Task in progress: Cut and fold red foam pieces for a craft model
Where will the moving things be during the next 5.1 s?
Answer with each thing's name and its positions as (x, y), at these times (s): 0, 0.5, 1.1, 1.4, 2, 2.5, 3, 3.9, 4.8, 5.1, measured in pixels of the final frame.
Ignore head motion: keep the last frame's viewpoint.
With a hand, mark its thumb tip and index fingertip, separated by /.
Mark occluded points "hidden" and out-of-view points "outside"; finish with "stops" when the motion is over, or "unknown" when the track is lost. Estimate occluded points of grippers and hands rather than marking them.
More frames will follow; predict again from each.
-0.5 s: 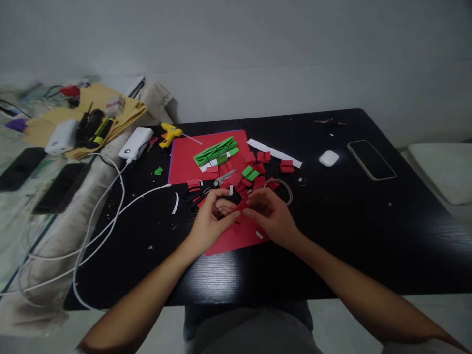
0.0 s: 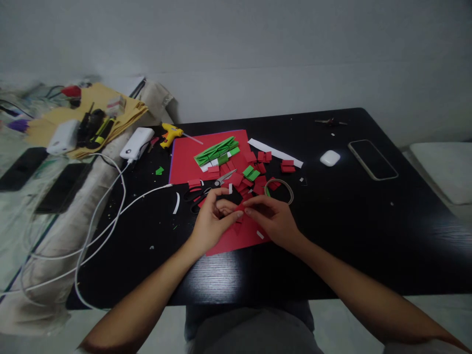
short white tape strip: (230, 189) (242, 207) (242, 207) (242, 207) (241, 208) hidden hidden (244, 202) (241, 208) (241, 207)
left hand: (243, 212)/(230, 194) (237, 207)/(238, 214) (239, 209)/(239, 214) (239, 210)/(240, 215) (239, 209)/(239, 216) (239, 208)/(236, 216) (241, 208)/(235, 217) (234, 204)/(232, 210) (241, 210)/(240, 213) (241, 210)/(239, 211)
right hand: (245, 210)/(243, 207) (245, 208)/(243, 203) (244, 210)/(244, 206) (244, 211)/(243, 206) (244, 213)/(242, 208) (244, 213)/(241, 209) (244, 213)/(242, 210) (248, 206)/(251, 197) (244, 208)/(247, 204) (245, 208)/(246, 201)

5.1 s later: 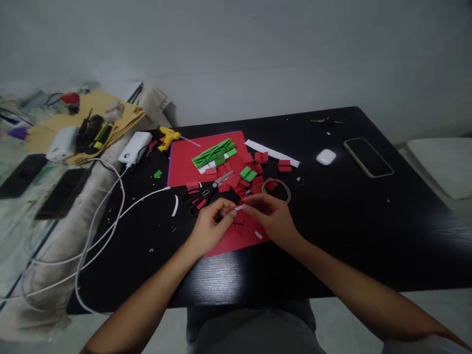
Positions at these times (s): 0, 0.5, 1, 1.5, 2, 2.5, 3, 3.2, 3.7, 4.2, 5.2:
black-handled scissors: (210, 188) (210, 188) (210, 188) (211, 187) (209, 181) (218, 185) (218, 184) (214, 186) (216, 183) (221, 188) (218, 195)
thin roll of tape: (277, 193) (275, 194) (271, 183) (263, 192) (264, 189) (262, 191) (268, 190) (271, 191) (273, 189) (269, 190) (240, 219)
small folded red foam piece: (239, 211) (228, 203) stops
short white tape strip: (239, 207) (228, 199) stops
left hand: (238, 211)/(237, 212) (222, 200)/(222, 207) (203, 195)/(200, 190) (203, 199)/(199, 193) (204, 195)/(199, 188) (214, 199)/(209, 194) (220, 200)/(210, 199) (223, 205)/(208, 198) (218, 199)/(209, 202) (223, 202)/(213, 204) (243, 218)/(232, 216)
right hand: (243, 209)/(243, 201) (266, 203)/(260, 178) (265, 188)/(269, 164) (266, 185)/(262, 171) (262, 194)/(263, 169) (261, 192)/(259, 173) (265, 199)/(263, 169) (267, 191)/(264, 171) (277, 185)/(268, 169) (265, 192)/(263, 169) (239, 258)/(234, 208)

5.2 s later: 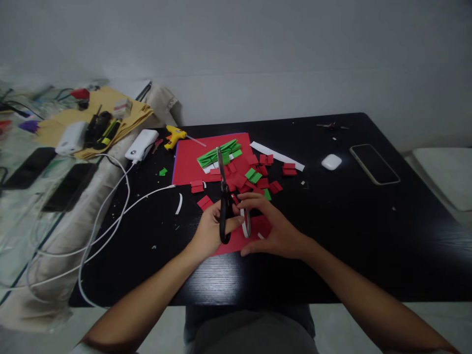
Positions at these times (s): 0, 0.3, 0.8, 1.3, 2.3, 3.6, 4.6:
black-handled scissors: (224, 195) (223, 193) (223, 188) (224, 195) (226, 206) (213, 186) (224, 192)
thin roll of tape: (246, 220) (244, 219) (253, 208) (263, 198) (265, 209) (273, 192) (291, 193)
left hand: (248, 220)/(236, 216) (245, 217)/(236, 213) (231, 207)/(219, 206) (215, 210)/(207, 212) (214, 214)/(209, 217) (206, 198)/(200, 199) (210, 203)/(210, 199)
right hand: (242, 259)/(239, 209) (243, 250)/(237, 205) (252, 227)/(249, 188) (262, 212)/(262, 178) (265, 218)/(255, 188) (271, 204)/(274, 177) (268, 193)/(264, 194)

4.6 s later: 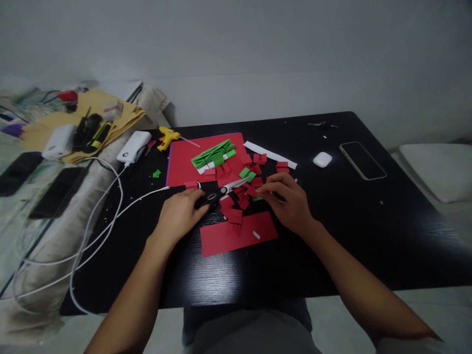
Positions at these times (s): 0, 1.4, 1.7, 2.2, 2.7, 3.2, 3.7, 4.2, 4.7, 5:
black-handled scissors: (219, 193) (209, 188) stops
small folded red foam piece: (226, 203) (226, 203) (226, 203) (227, 200) (238, 209) (239, 210) stops
short white tape strip: (259, 189) (232, 201) (220, 188) (218, 184) (231, 188) stops
left hand: (205, 204)/(205, 200) (229, 202)/(227, 208) (224, 202)/(219, 195) (229, 207)/(222, 187) (233, 206)/(231, 194) (236, 211)/(229, 195) (238, 217)/(229, 196) (235, 210)/(228, 196) (235, 213)/(227, 197) (237, 216)/(229, 198)
right hand: (262, 191)/(258, 193) (242, 211)/(235, 193) (246, 204)/(244, 184) (245, 207)/(241, 196) (240, 212)/(243, 209) (240, 213)/(241, 210) (242, 209)/(245, 214) (237, 218)/(238, 216) (238, 215)/(240, 216) (240, 211)/(243, 212)

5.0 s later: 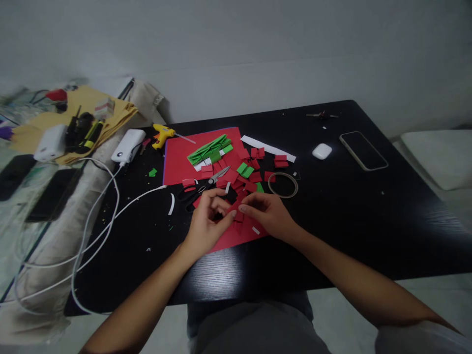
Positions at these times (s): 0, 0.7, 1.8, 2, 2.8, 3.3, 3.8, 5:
short white tape strip: hidden (240, 206) (241, 211) stops
short white tape strip: (228, 187) (231, 194) (237, 204) (237, 204) (237, 203) (237, 204) hidden hidden
left hand: (235, 212)/(226, 194) (229, 215)/(231, 195) (231, 208)/(233, 211) (231, 206)/(233, 211) (231, 205)/(232, 211) (232, 206)/(232, 211) (235, 207)/(231, 213) (234, 204)/(235, 207)

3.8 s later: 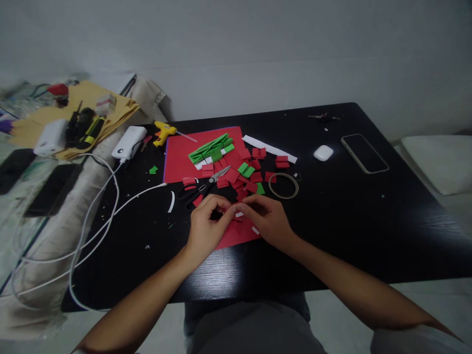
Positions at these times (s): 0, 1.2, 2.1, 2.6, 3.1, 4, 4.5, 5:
left hand: (235, 206)/(231, 212) (235, 204)/(235, 206) (236, 209)/(236, 208) (235, 211)/(236, 213) (235, 211)/(236, 214) (228, 206)/(227, 208) (231, 206)/(228, 201) (238, 213)/(232, 215)
right hand: (237, 206)/(238, 208) (238, 204)/(240, 206) (244, 203)/(240, 204) (243, 207)/(233, 206) (243, 209)/(234, 208) (260, 189)/(256, 190) (240, 205)/(243, 195) (242, 203)/(241, 199)

